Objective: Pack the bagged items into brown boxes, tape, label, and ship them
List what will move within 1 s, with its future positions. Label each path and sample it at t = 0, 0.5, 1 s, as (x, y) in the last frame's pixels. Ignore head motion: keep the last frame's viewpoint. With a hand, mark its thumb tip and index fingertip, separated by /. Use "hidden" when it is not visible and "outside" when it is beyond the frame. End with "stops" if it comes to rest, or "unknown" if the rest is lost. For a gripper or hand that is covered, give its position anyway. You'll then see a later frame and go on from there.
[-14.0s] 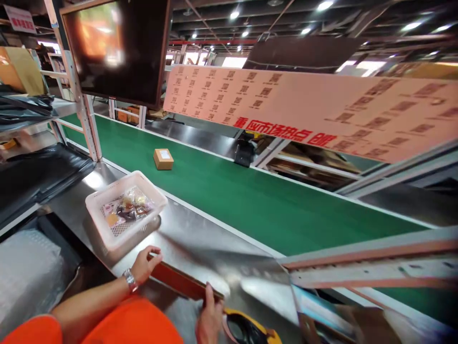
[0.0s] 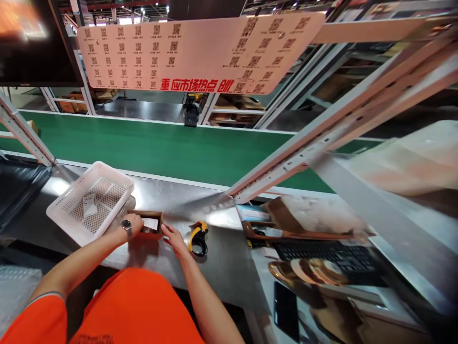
right hand: (160, 224)/(159, 223) (160, 224)/(159, 223) (149, 228)/(152, 220)

